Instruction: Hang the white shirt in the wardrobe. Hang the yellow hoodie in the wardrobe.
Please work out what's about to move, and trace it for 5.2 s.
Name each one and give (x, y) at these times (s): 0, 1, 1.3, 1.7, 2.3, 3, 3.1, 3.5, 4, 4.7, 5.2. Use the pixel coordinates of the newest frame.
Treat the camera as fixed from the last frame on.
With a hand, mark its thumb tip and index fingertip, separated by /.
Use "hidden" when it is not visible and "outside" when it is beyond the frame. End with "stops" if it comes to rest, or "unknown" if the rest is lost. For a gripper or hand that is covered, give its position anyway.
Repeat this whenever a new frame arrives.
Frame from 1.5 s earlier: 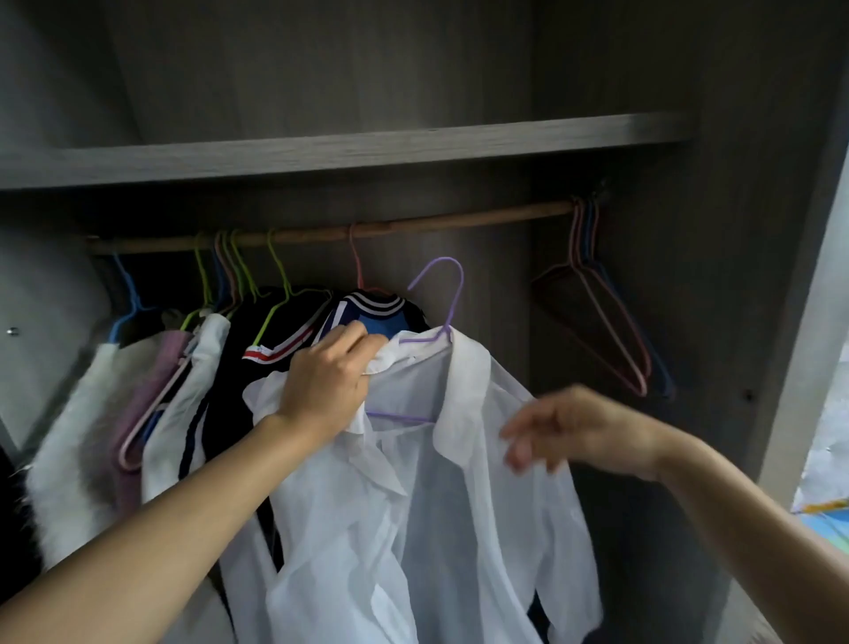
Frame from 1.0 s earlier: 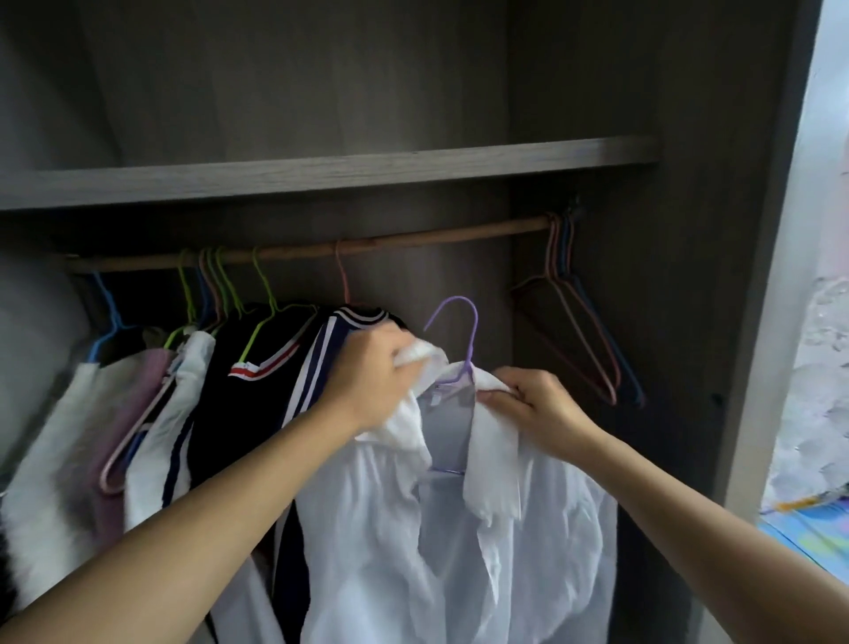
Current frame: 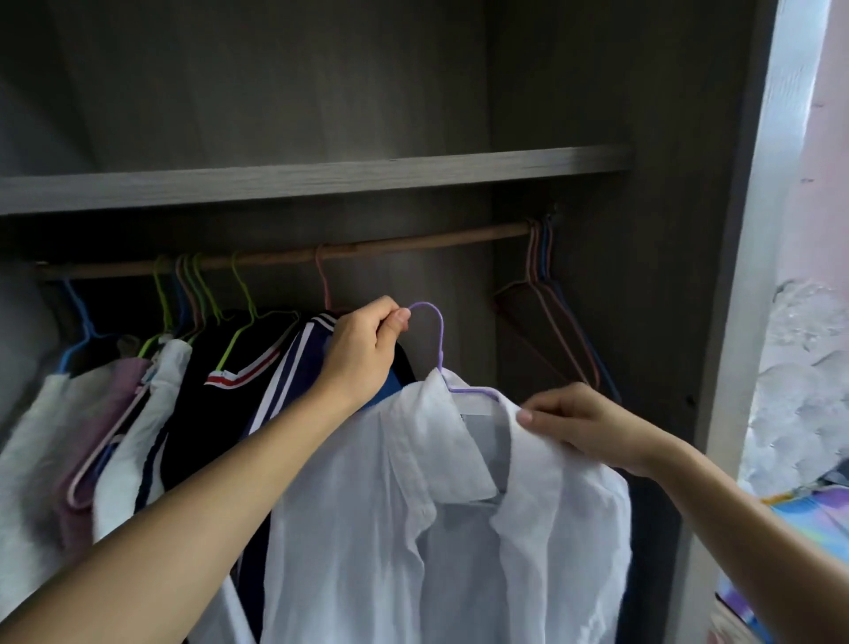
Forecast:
white shirt: (444, 524) (432, 427) (385, 461) (332, 473) (290, 473) (453, 568) stops
purple hanger: (442, 372) (389, 260) (349, 288) hidden hidden hidden hidden hidden hidden hidden hidden
navy jacket with white stripes: (299, 378) (299, 378) (299, 378) (212, 525) (190, 563) outside stops
black top with red and white trim: (219, 412) (201, 393) (191, 404) (182, 450) (140, 473) hidden hidden hidden hidden hidden hidden
left hand: (402, 308)/(404, 332) (282, 358)/(277, 342) (253, 359)/(250, 354) (121, 414)/(105, 392) (61, 478)/(53, 460) outside outside outside outside outside outside
right hand: (519, 416)/(512, 437) (386, 290)/(399, 296) (338, 306)/(353, 318) (230, 317)/(269, 296) (204, 341)/(241, 315) outside outside unknown

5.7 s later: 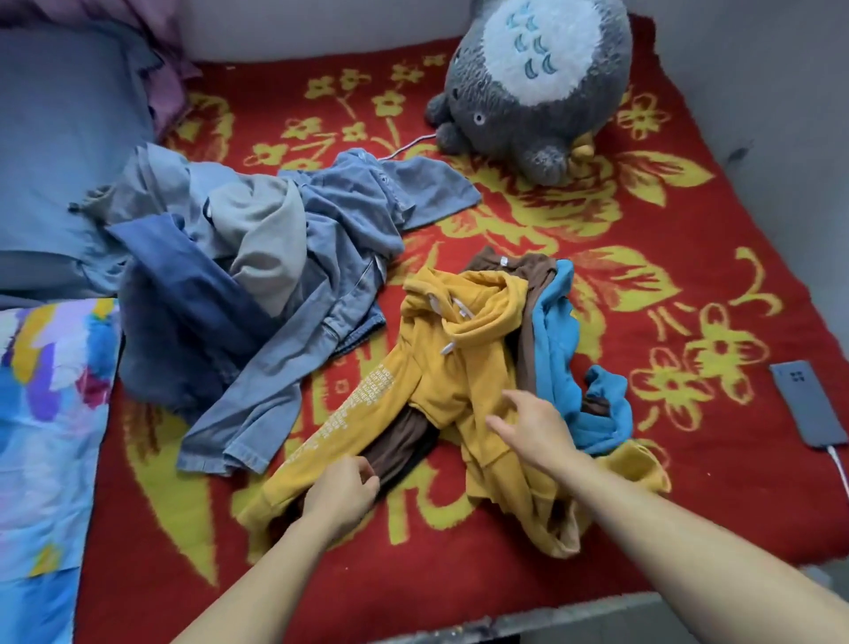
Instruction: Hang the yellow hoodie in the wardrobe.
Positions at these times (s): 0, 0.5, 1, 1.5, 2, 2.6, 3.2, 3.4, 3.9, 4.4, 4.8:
yellow hoodie: (471, 385) (483, 416) (498, 443) outside hidden hidden hidden hidden hidden hidden hidden
left hand: (374, 477)/(376, 483) (355, 401)/(344, 409) (382, 429)/(390, 418) unknown
right hand: (483, 415)/(506, 390) (490, 399)/(496, 403) (604, 402)/(540, 411) outside unknown

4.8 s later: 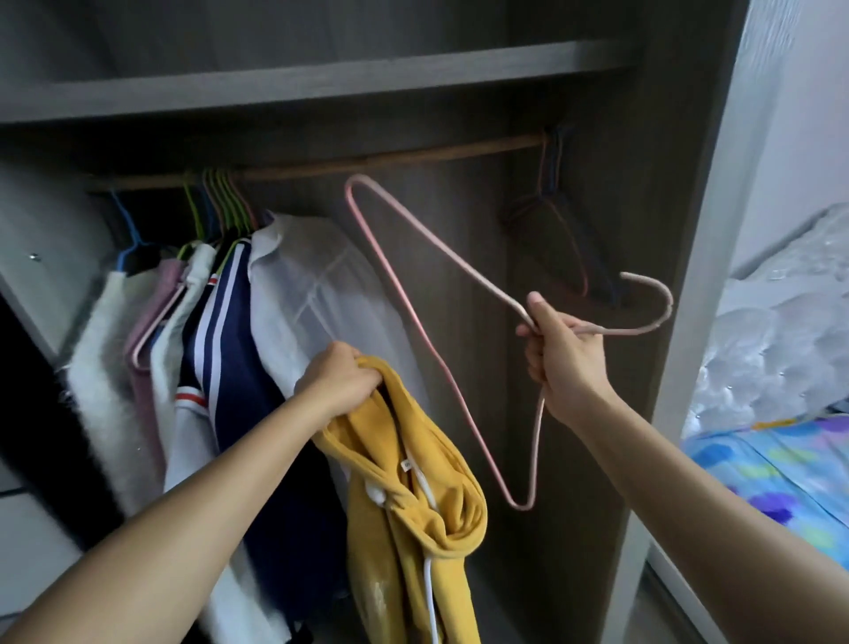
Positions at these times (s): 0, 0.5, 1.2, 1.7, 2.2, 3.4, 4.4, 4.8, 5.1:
yellow hoodie: (411, 498) (410, 598) (364, 623) outside (380, 640) outside (379, 368) (328, 359) (292, 365)
pale pink hanger: (484, 339) (459, 348) (400, 533) (409, 459) (436, 446) (332, 412) (327, 203) (293, 216) (263, 224)
left hand: (372, 374)/(369, 384) (353, 407)/(356, 412) (121, 465)/(139, 443) (248, 435)/(242, 373) (161, 464)/(160, 444) (298, 419)/(281, 432) (241, 350)/(236, 342) (240, 327)/(237, 325) (221, 304)/(228, 302)
right hand: (533, 293)/(519, 331) (519, 320)/(507, 377) (387, 505)/(418, 544) (370, 426)/(397, 465) (410, 413)/(449, 453) (467, 446)/(475, 411) (351, 222)/(359, 232) (310, 246)/(313, 257) (296, 247)/(307, 267)

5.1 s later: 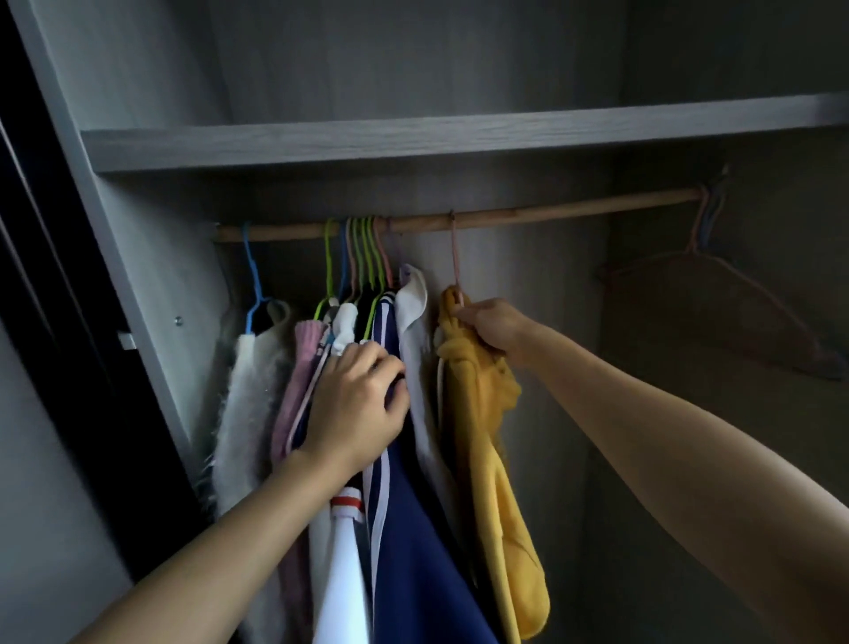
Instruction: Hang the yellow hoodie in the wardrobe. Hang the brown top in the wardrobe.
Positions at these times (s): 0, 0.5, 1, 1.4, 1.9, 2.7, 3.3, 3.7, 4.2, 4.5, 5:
yellow hoodie: (488, 458) (457, 416) stops
left hand: (400, 380)/(397, 375) (729, 510)/(709, 502) outside unknown
right hand: (454, 308)/(458, 330) (820, 532)/(829, 546) unknown

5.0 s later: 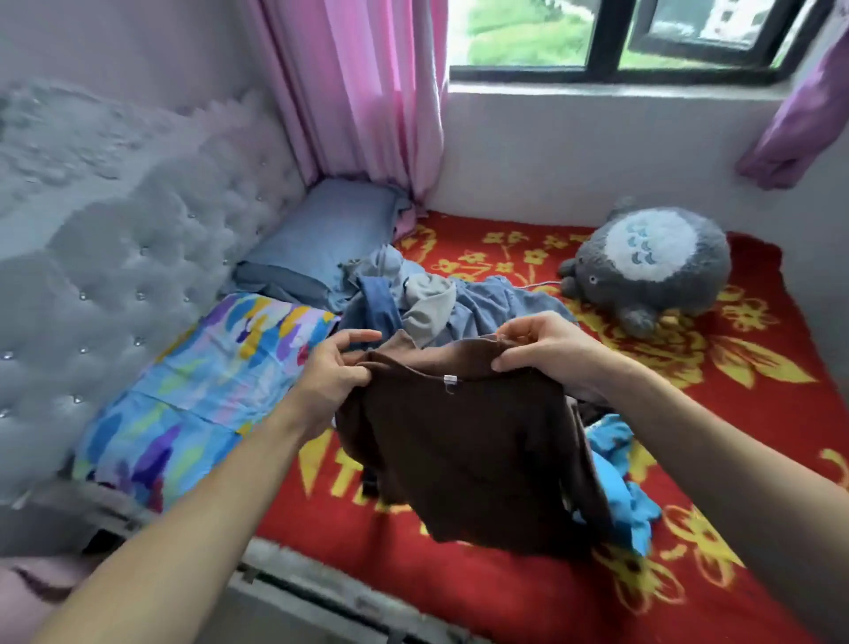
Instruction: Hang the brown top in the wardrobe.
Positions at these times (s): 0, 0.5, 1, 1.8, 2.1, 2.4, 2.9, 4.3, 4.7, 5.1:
brown top: (471, 445) (130, 606) hidden hidden hidden hidden hidden hidden hidden hidden
left hand: (366, 388)/(385, 341) outside unknown
right hand: (490, 371)/(491, 360) outside unknown

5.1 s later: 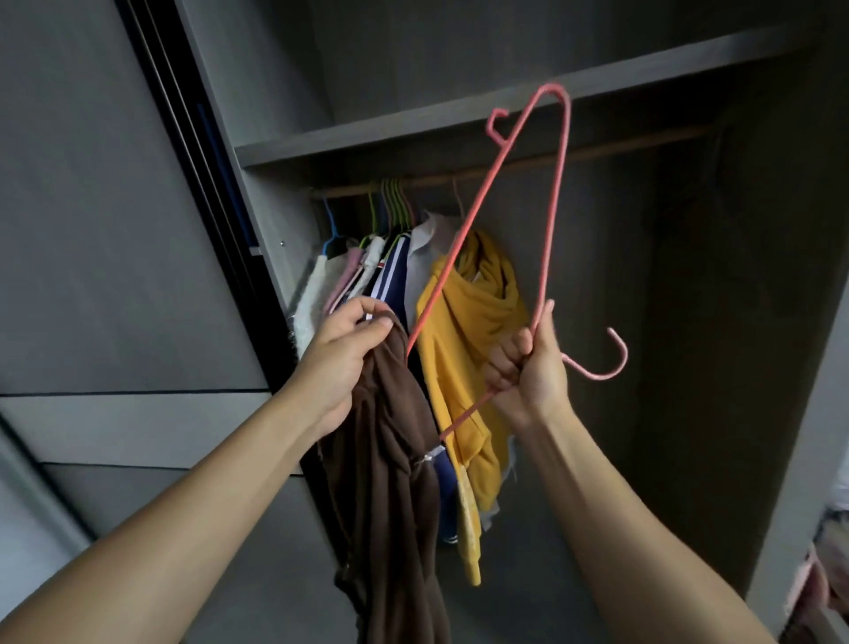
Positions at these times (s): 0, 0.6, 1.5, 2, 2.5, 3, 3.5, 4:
brown top: (391, 485) (403, 534) (416, 493) (391, 473) (408, 468) (384, 486) (382, 475) (383, 484)
coral red hanger: (491, 299) (459, 356) (460, 360) (542, 240) (605, 212) (573, 250) (537, 235) (475, 277)
left hand: (390, 321)/(398, 320) (388, 404)/(374, 405) (396, 359)/(408, 364) (399, 342)/(371, 367) (406, 330)/(369, 356) (404, 336)/(391, 359) (388, 309)/(372, 349) (393, 309)/(369, 349)
right hand: (542, 304)/(525, 355) (507, 334)/(524, 395) (513, 352)/(513, 412) (603, 243)/(588, 307) (668, 211)/(647, 271) (627, 271)/(599, 312) (595, 261)/(560, 311) (539, 280)/(515, 334)

